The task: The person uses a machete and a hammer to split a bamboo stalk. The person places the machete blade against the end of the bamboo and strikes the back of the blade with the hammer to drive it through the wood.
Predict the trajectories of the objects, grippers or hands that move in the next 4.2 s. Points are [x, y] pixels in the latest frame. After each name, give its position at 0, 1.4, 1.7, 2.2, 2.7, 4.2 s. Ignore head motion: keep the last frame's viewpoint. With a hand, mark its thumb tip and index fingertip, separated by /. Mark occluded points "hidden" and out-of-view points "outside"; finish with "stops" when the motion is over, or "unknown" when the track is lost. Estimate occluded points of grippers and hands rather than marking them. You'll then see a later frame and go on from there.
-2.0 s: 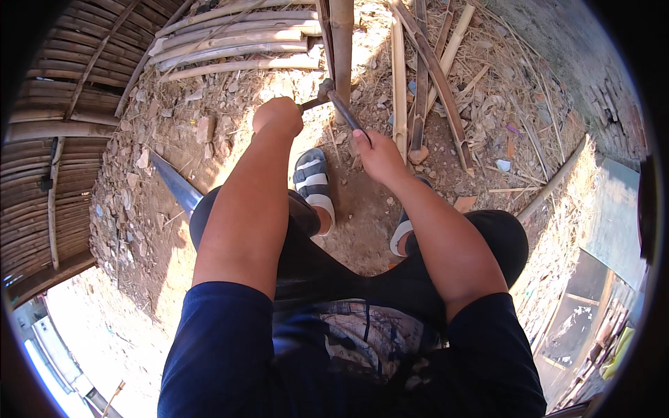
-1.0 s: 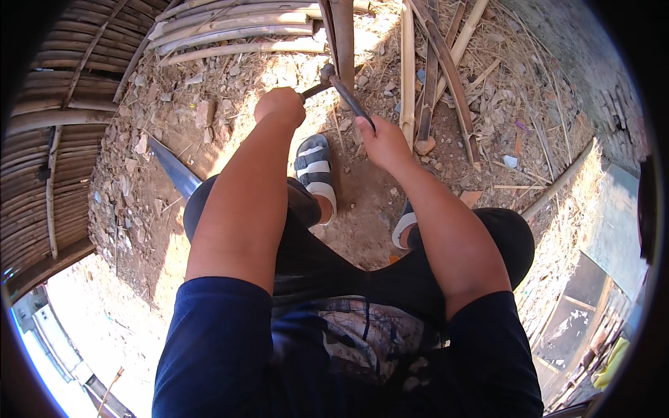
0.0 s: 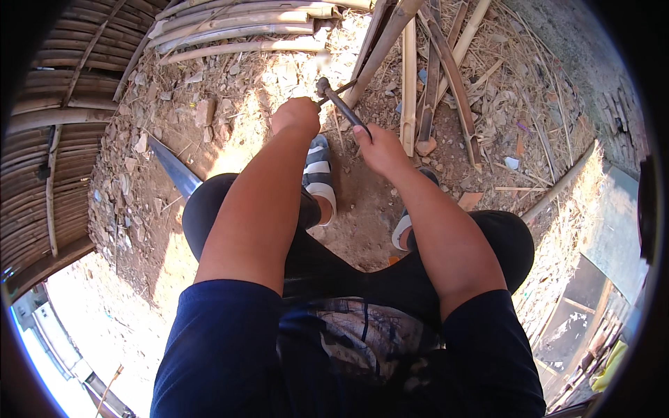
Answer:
hammer: [340, 104] [356, 89] [370, 52] [395, 99] [396, 62] [399, 48]
machete: [332, 95] [325, 88] [328, 88] [328, 90] [322, 82] [320, 88]
brown split bamboo stalk: [389, 37] [361, 40] [357, 57] [359, 36] [346, 33] [345, 43]
left hand: [315, 113]/[306, 111] [310, 117]/[301, 112] [309, 118]/[298, 113] [310, 121]/[299, 115] [297, 113]/[288, 106] [303, 111]/[292, 109]
right hand: [356, 124]/[365, 134] [368, 112]/[375, 122] [374, 90]/[378, 102] [399, 122]/[401, 138] [402, 89]/[402, 101] [400, 72]/[399, 89]

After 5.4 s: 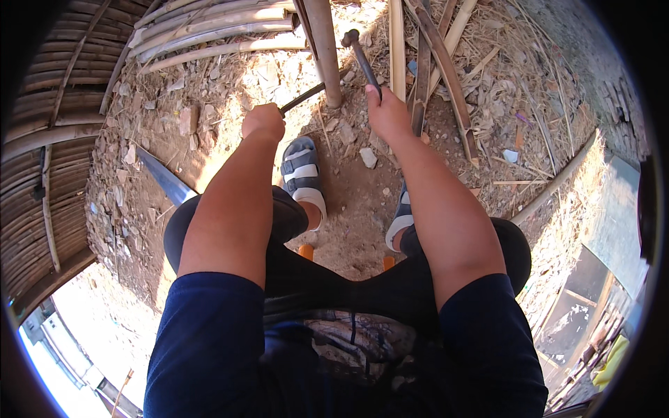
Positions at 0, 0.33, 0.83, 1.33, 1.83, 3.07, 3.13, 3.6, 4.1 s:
hammer: [364, 63] [370, 45] [370, 85] [358, 85] [360, 87] [367, 68] [374, 54] [366, 66] [362, 88]
machete: [304, 96] [307, 97] [308, 98] [308, 103] [311, 101] [311, 106] stops
brown split bamboo stalk: [321, 37] [329, 40] [327, 41] [330, 42] [336, 46] [332, 53] [326, 54] stops
right hand: [368, 89]/[374, 105] [376, 71]/[378, 90] [380, 102]/[385, 119] [372, 100]/[374, 117] [370, 103]/[375, 119] [373, 88]/[375, 106] [376, 79]/[376, 98] [373, 88]/[375, 104] [371, 104]/[374, 119]

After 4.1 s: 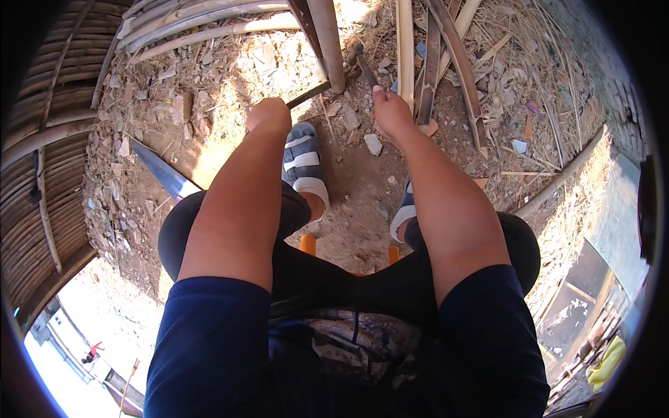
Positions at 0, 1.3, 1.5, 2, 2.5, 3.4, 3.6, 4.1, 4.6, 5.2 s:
hammer: [367, 70] [344, 83] [345, 61] [347, 47] [342, 95] [553, 36] [567, 48] [604, 88] [581, 65] [570, 53]
machete: [310, 93] [317, 89] [316, 89] [319, 89] [322, 94] [330, 76] [290, 92] [311, 103] stops
brown split bamboo stalk: [325, 33] [342, 31] [341, 23] [343, 57] [389, 5] stops
left hand: [284, 117]/[277, 114] [285, 109]/[283, 107] [284, 109]/[283, 107] [288, 109]/[287, 108] [298, 116]/[296, 113] [321, 87]/[295, 62] [290, 72]/[268, 48] [108, 267]/[132, 201] [137, 311]/[138, 207] [123, 303]/[135, 187]
right hand: [377, 88]/[379, 103] [355, 105]/[364, 116] [357, 94]/[361, 104] [355, 80]/[359, 94] [357, 115]/[365, 129] [551, 92]/[525, 121] [561, 90]/[534, 112] [591, 107]/[568, 120] [567, 89]/[547, 114] [561, 85]/[540, 110]

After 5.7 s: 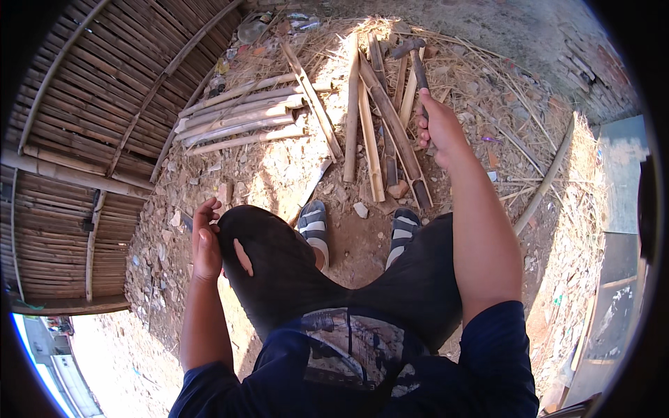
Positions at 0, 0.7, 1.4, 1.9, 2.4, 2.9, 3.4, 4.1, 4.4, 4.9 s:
hammer: [418, 69] [414, 73] [409, 120] [373, 145] [316, 148] [335, 123] [355, 121] [360, 101] [380, 100] [385, 118]
split bamboo half: [314, 100] [314, 100] [314, 100] [314, 100] [314, 100] [324, 86] [348, 88] [342, 89] [344, 89] [346, 95]
left hand: [199, 234]/[211, 198] [196, 218]/[217, 189] [498, 315]/[499, 288] [472, 338]/[482, 306] [360, 244]/[363, 220] [355, 203]/[352, 182] [366, 199]/[364, 181] [391, 202]/[388, 177] [400, 194]/[396, 181] [410, 175]/[400, 170]
right hand: [424, 91]/[421, 115] [419, 95]/[419, 119] [409, 134]/[422, 149] [378, 157]/[396, 164] [320, 156]/[325, 162] [329, 137]/[330, 146] [341, 131]/[338, 141] [363, 125]/[374, 124] [384, 124]/[392, 116] [385, 143]/[394, 136]

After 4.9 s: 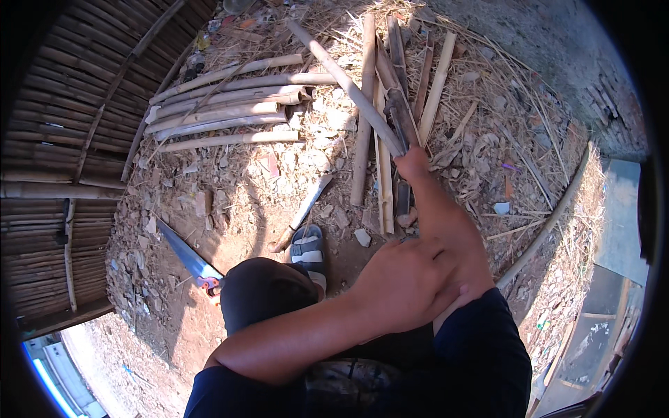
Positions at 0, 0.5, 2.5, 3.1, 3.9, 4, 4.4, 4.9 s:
hammer: [399, 127] [449, 166] [425, 197] [362, 170] [358, 182] [358, 172] [423, 116] [480, 99]
split bamboo half: [350, 88] [376, 108] [356, 140] [356, 140] [356, 140] [355, 135] [389, 102] [370, 87]
pale whole bamboo stalk: [213, 115] [213, 115] [213, 115] [213, 115] [213, 115] [215, 118] [201, 117] [137, 131]
left hand: [459, 289]/[444, 272] [469, 249]/[450, 226] unknown
right hand: [397, 158]/[407, 150] [456, 201]/[465, 195] [435, 235]/[449, 234] [359, 206]/[375, 200] [365, 206]/[371, 199] [367, 201]/[372, 195] [421, 156]/[425, 154] [451, 154]/[457, 138]

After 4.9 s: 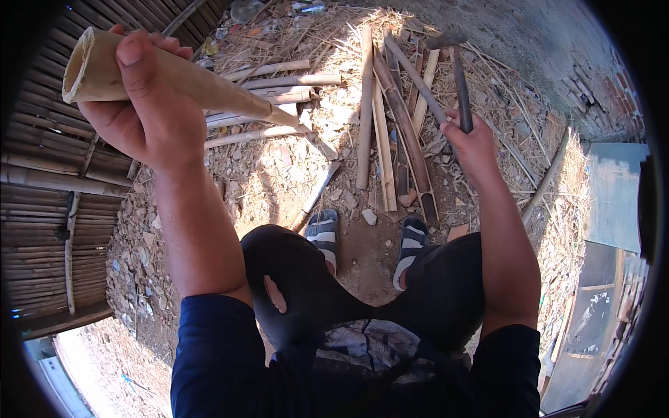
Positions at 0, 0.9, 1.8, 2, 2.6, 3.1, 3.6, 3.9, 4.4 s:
hammer: [461, 84] [412, 105] [448, 117] [442, 117] [442, 127] [424, 118] [411, 62] stops
machete: [317, 193] [317, 193] [317, 193] [317, 193] [318, 195] [306, 188] [158, 101] [264, 15] [347, 28]
pale whole bamboo stalk: [204, 89] [394, 81] [409, 120] [390, 119] [364, 116] [398, 98] [368, 83] stops
left hand: [128, 44]/[117, 32] [468, 89]/[426, 29] [235, 239]/[262, 234] [269, 233]/[285, 235] [298, 227]/[290, 224] [286, 212]/[279, 223] [149, 222]/[173, 221] [163, 226]/[198, 189] [223, 226]/[246, 181]
right hand: [443, 124]/[447, 114] [365, 142]/[382, 115] [404, 116]/[412, 104] [401, 116]/[409, 103] [402, 125]/[410, 105] [377, 119]/[390, 101] [340, 112]/[373, 108] [345, 113]/[379, 109] [346, 121]/[380, 115]

